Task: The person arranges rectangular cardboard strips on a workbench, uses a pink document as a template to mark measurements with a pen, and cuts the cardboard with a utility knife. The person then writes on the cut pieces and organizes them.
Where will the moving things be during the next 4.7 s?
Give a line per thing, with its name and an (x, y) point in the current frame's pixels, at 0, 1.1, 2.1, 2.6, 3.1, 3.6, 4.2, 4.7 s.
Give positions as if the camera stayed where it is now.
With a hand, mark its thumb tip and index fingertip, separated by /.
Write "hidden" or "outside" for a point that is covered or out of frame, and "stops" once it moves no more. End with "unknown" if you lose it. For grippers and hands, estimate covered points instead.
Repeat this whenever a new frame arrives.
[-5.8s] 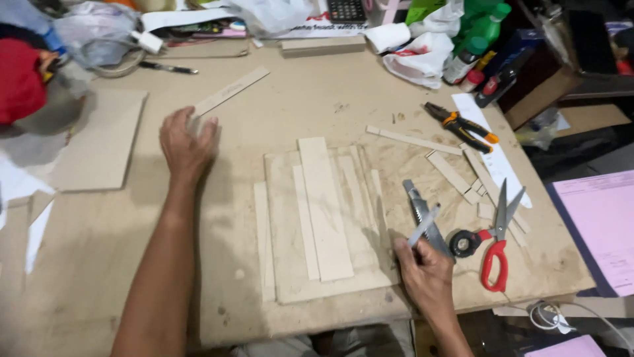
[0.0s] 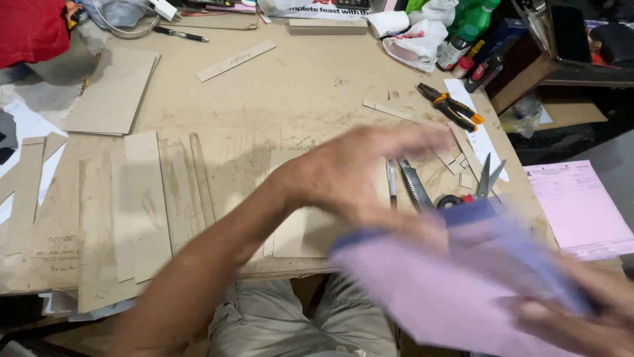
stack of pink forms: (466, 283) (315, 233) (354, 204) (347, 176) (340, 180) (339, 182) (340, 184) (346, 185)
utility knife: (414, 186) (430, 160) (436, 174) stops
left hand: (424, 235)/(443, 154) (264, 246)/(263, 217) (275, 186)/(262, 171) (276, 170)/(270, 164) (258, 191)/(262, 175) (258, 194)/(265, 179) (257, 197)/(267, 180) (264, 199)/(271, 182)
right hand: (493, 319)/(468, 258) (426, 178)/(416, 174) (388, 198)/(408, 185) (379, 177)/(396, 165) (370, 176)/(387, 163) (371, 176)/(385, 165) (374, 180)/(388, 172) (378, 182)/(392, 173)

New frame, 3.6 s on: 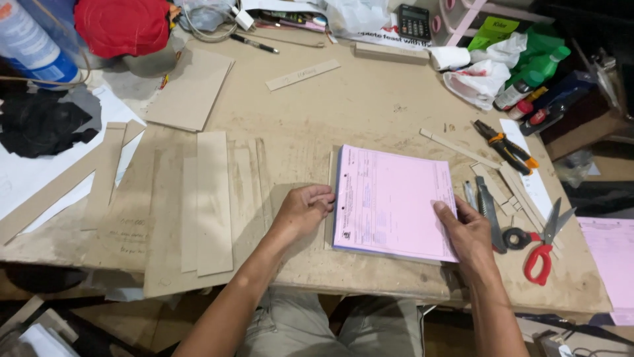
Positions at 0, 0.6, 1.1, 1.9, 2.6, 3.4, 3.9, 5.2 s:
thin cardboard strip: (460, 149) (460, 149) (460, 149) (460, 149) (460, 149) (460, 149) (460, 149) (361, 260)
left hand: (324, 205)/(328, 190) (322, 207)/(329, 192) (328, 210)/(333, 194) (332, 213)/(337, 194) (343, 217)/(339, 189) (354, 223)/(351, 196) (350, 255)/(353, 196) (390, 235)/(395, 206)
right hand: (433, 203)/(444, 194) (435, 208)/(446, 201) (439, 210)/(450, 202) (447, 209)/(453, 199) (444, 205)/(451, 200) (552, 197)/(552, 187) (558, 218)/(556, 210) (395, 237)/(390, 237)

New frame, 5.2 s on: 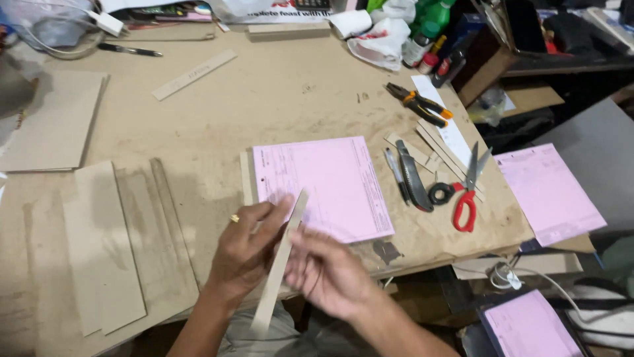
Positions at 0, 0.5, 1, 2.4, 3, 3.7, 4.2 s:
thin cardboard strip: (280, 262) (182, 232) (181, 240) (169, 245) (171, 248) (174, 258) (167, 259)
red-handled scissors: (470, 189) (470, 189) (470, 189) (478, 183) (486, 183) (360, 70) (372, 68)
black tape roll: (440, 193) (440, 193) (440, 193) (458, 212) (481, 229) (428, 137) (394, 80)
cardboard offcuts: (424, 149) (424, 149) (430, 121) (440, 135) stops
left hand: (293, 232)/(285, 202) (234, 249)/(249, 245) (227, 246)/(224, 228) (227, 241)/(226, 232) (224, 243)/(221, 227) (221, 239)/(222, 230) (214, 239)/(219, 226)
right hand: (290, 237)/(284, 238) (415, 162)/(419, 144) (431, 134)/(434, 121) (465, 188)/(493, 170) (482, 187)/(491, 174) (362, 76)/(354, 69) (425, 143)/(425, 150)

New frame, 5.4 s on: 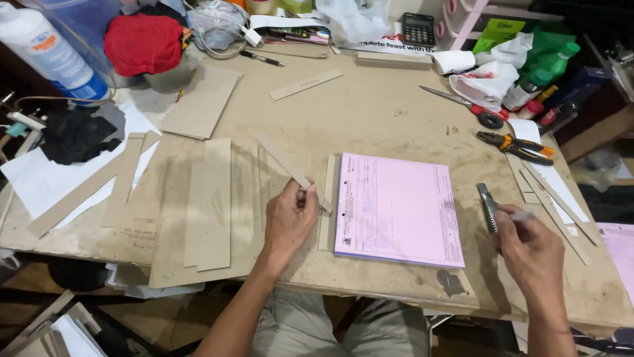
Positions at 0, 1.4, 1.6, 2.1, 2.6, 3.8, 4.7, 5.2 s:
gray pen with black grip: (517, 217) (463, 211) (460, 212) (461, 212) (467, 213) (468, 213) (464, 214) (432, 200)
thin cardboard strip: (293, 173) (336, 192) (342, 170) (343, 171) (334, 144) (344, 166) stops
left hand: (314, 191)/(314, 200) (342, 197)/(342, 188) (346, 197)/(345, 183) (347, 197)/(347, 186) (334, 180)/(334, 181) (346, 191)/(343, 179) (343, 197)/(344, 185) (342, 199)/(342, 187)
right hand: (498, 217)/(495, 209) (444, 213)/(448, 206) (446, 213)/(450, 206) (448, 213)/(453, 205) (445, 215)/(452, 206) (448, 215)/(454, 205) (448, 216)/(453, 205) (431, 212)/(423, 205)

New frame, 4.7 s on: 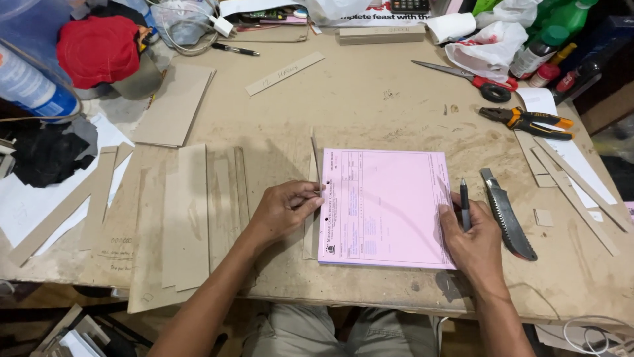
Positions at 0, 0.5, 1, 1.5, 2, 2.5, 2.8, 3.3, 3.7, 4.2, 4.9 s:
gray pen with black grip: (465, 204) (423, 194) (336, 194) (334, 192) (334, 193) (333, 194) (333, 193) (379, 191) (454, 214) stops
right hand: (443, 210)/(450, 196) (419, 212)/(412, 202) (346, 200)/(340, 197) (345, 197)/(340, 195) (347, 198)/(340, 196) (348, 201)/(339, 198) (347, 199)/(337, 197) (386, 208)/(375, 201) (455, 221)/(455, 206) stops

